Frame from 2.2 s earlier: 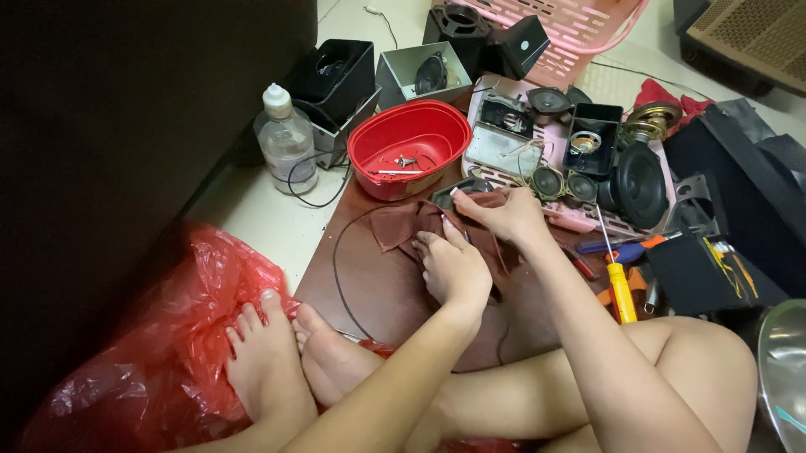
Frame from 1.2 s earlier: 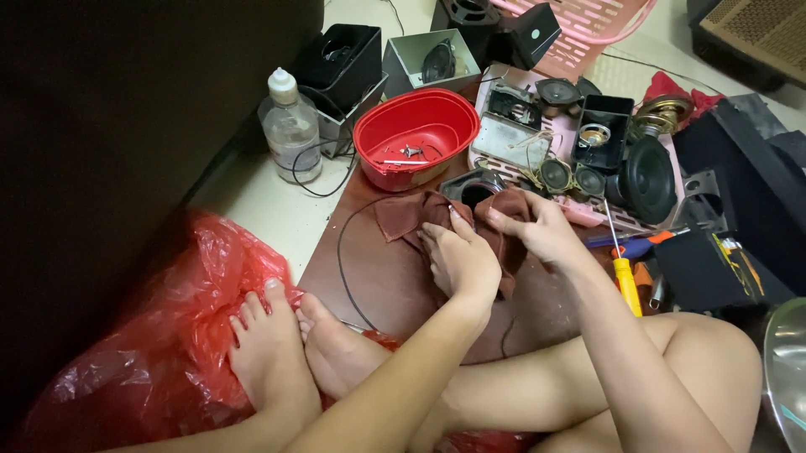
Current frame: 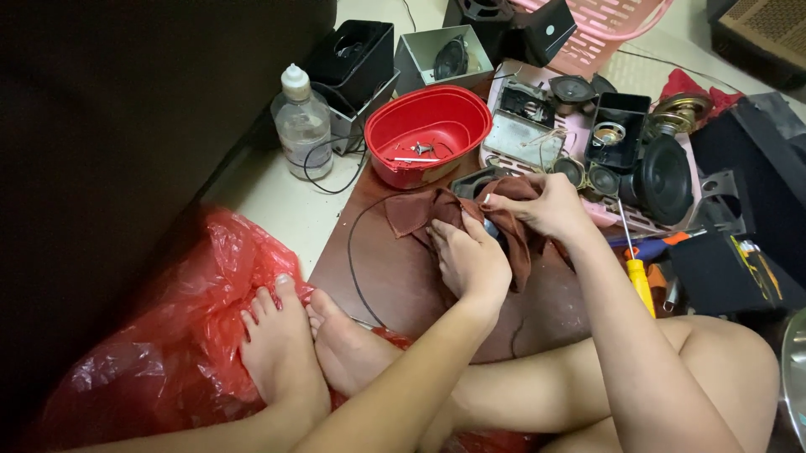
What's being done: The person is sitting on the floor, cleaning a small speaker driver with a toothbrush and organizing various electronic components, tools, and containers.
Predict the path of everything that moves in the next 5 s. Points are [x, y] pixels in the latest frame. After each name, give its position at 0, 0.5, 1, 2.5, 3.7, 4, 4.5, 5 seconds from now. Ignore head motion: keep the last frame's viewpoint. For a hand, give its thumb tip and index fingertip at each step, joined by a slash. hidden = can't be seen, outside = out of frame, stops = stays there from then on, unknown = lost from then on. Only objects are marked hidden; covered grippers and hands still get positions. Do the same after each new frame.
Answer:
brown cloth: [456, 209] [456, 210] [447, 196] [441, 269] [422, 261] stops
black speaker housing with round opening: [482, 196] [482, 196] [495, 196] [482, 209] [636, 158] [612, 87] outside outside
left hand: [466, 216]/[437, 223] [467, 216]/[437, 223] [470, 207]/[436, 202] [419, 180]/[435, 204] [623, 241]/[604, 104] [588, 158]/[556, 71] outside outside
right hand: [479, 204]/[500, 196] [474, 183]/[496, 187] [501, 190]/[530, 183] [447, 234]/[517, 177] [660, 167]/[706, 135] [661, 113]/[697, 100] [660, 115]/[669, 110] [638, 112]/[643, 114]

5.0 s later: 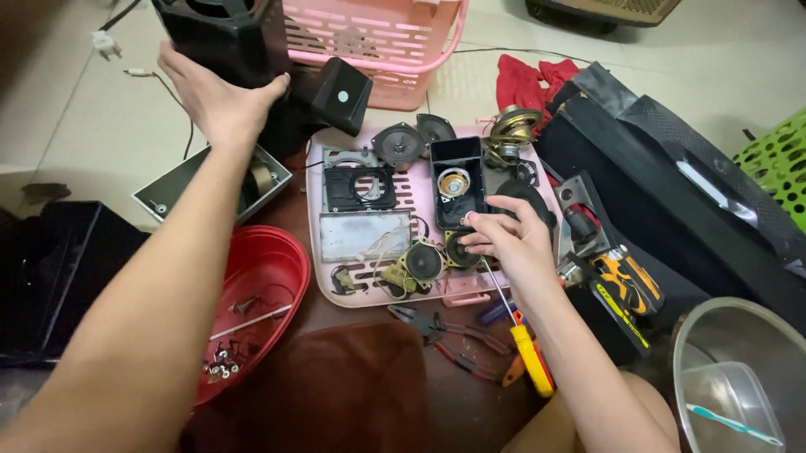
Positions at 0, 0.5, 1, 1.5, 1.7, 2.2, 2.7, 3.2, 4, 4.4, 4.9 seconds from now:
brown cloth: [340, 390] [340, 390] [340, 390] [340, 390] [340, 390] [318, 394] [339, 418] [322, 406] [320, 408] [319, 420] [303, 449]
black speaker housing with round opening: [229, 35] [231, 47] [226, 69] stops
left hand: [280, 73]/[174, 42] [285, 92]/[154, 52] [62, 316]/[7, 339] outside outside outside outside outside outside outside outside
right hand: [479, 219]/[488, 201] [481, 230]/[488, 211] [535, 324]/[522, 327] [522, 386]/[507, 439] [453, 408]/[463, 437] outside outside/[472, 450] outside outside outside outside

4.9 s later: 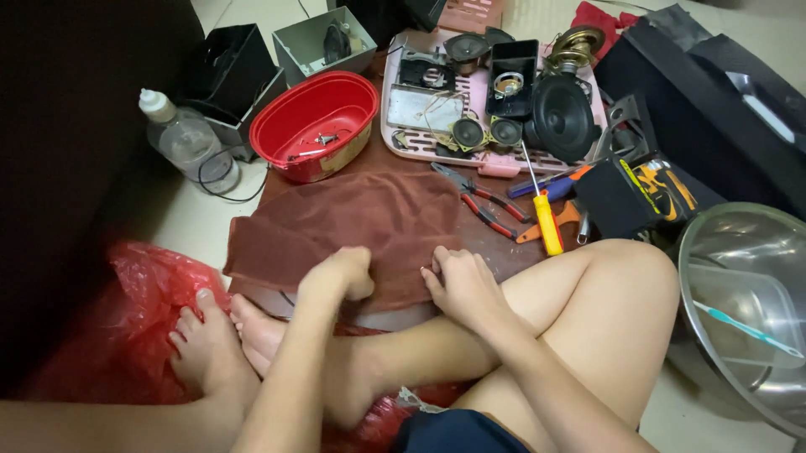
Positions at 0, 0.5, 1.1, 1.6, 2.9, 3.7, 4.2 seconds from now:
brown cloth: [353, 234] [364, 218] [310, 178] [318, 267] stops
grey-green speaker enclosure: [324, 45] [324, 45] [324, 45] [321, 30] [398, 51] [391, 209] [386, 213]
small black wired speaker driver: [336, 43] [336, 43] [336, 43] [336, 43] [413, 42] [402, 208] [397, 207]
left hand: [361, 284]/[360, 276] [336, 170]/[322, 175] [263, 149]/[258, 161] [249, 143]/[245, 157] [260, 141]/[257, 151] [395, 270]/[326, 192] [382, 259]/[337, 213]
right hand: [427, 276]/[441, 275] [449, 198]/[453, 195] [295, 62]/[303, 73] outside/[302, 48] [457, 56]/[444, 69] [456, 199]/[469, 233] [400, 195]/[427, 209]

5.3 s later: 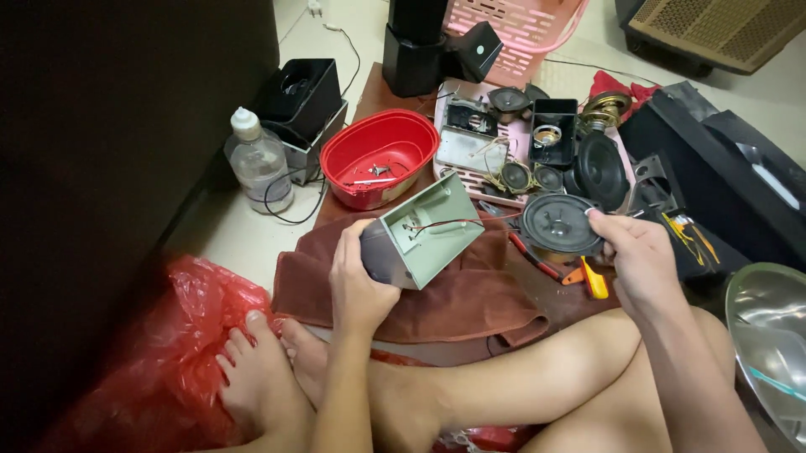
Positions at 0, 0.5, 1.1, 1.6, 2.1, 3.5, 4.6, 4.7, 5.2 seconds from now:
grey-green speaker enclosure: [423, 233] [434, 232] [407, 226] stops
small black wired speaker driver: [560, 224] [526, 229] [511, 233] [488, 251] [468, 279] [452, 266] [456, 253] stops
teal and white toothbrush: [774, 383] [774, 383] [774, 383] [774, 383] [774, 383] hidden outside outside [793, 379]
stainless steel bowl: [771, 352] [771, 352] [771, 352] [771, 352] [771, 352] [771, 352] [771, 352] [771, 352] outside
left hand: [399, 268]/[376, 222] [414, 266]/[394, 215] [347, 219]/[331, 178] [421, 245]/[489, 277] [419, 247]/[465, 242] [421, 232]/[457, 235] [429, 219]/[456, 221] stops
right hand: [601, 215]/[600, 243] [555, 217]/[564, 247] [533, 226]/[545, 264] [517, 245]/[512, 284] [495, 275]/[491, 323] [772, 322]/[774, 318] outside outside outside

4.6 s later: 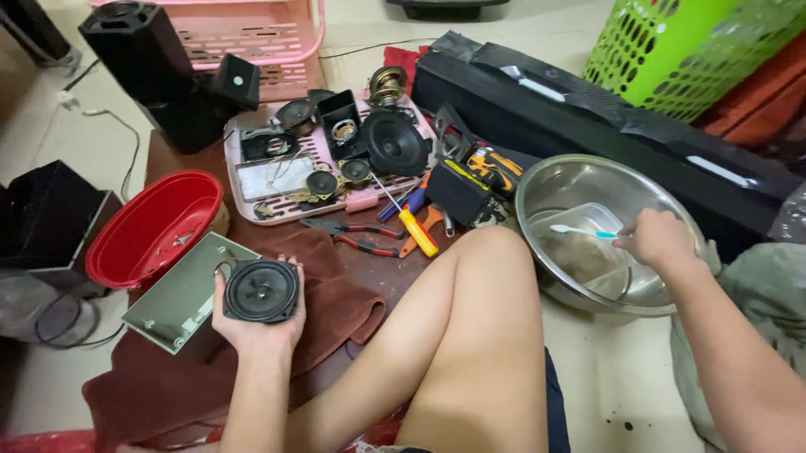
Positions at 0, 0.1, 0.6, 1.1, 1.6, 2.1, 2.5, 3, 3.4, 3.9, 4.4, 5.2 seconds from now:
teal and white toothbrush: [592, 233] [606, 232] [587, 246] [587, 246] [587, 246] [587, 246] [587, 246] [587, 246] [587, 246] [587, 246] [579, 244] [595, 226]
clear plastic container: [579, 249] [579, 249] [579, 249] [579, 249] [579, 249] [579, 249] [567, 222] [566, 227] stops
right hand: [620, 247]/[624, 238] [627, 248]/[628, 237] [667, 261]/[684, 255] [630, 293]/[609, 286] [615, 273]/[615, 246] [596, 289]/[612, 273] [588, 291]/[601, 286] [592, 290]/[598, 269] [584, 293]/[605, 275] [645, 260]/[632, 234] [599, 248]/[599, 243] [626, 242]/[622, 232]

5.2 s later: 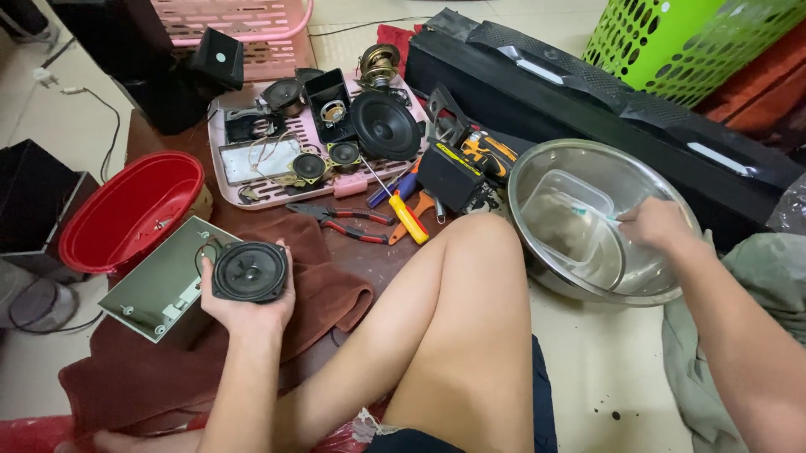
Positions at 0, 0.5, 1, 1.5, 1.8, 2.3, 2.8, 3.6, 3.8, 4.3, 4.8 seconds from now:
small black wired speaker driver: [249, 272] [248, 273] [252, 273] [251, 271] [252, 272] [248, 268] [228, 252] [217, 241] [226, 236] [231, 235] [225, 240]
teal and white toothbrush: [597, 214] [590, 208] [592, 204] [566, 247] [567, 243] [401, 179] [241, 243] [193, 268] [195, 264] [195, 260] [195, 253]
left hand: [203, 256]/[233, 244] [201, 257]/[233, 244] [201, 254]/[236, 251] [202, 252]/[236, 247] [199, 256]/[237, 248] [193, 244]/[233, 240] [134, 250]/[202, 233] [140, 249]/[198, 241] [153, 251]/[210, 242] [162, 248]/[211, 242] [154, 253]/[207, 249]
right hand: [627, 230]/[623, 220] [607, 219]/[604, 212] [610, 215]/[606, 211] [586, 258]/[579, 250] [599, 258]/[588, 249] [444, 201]/[435, 211] [280, 267]/[252, 248] [239, 286]/[206, 273] [239, 280]/[207, 268] [240, 276]/[208, 259] [243, 265]/[206, 252]

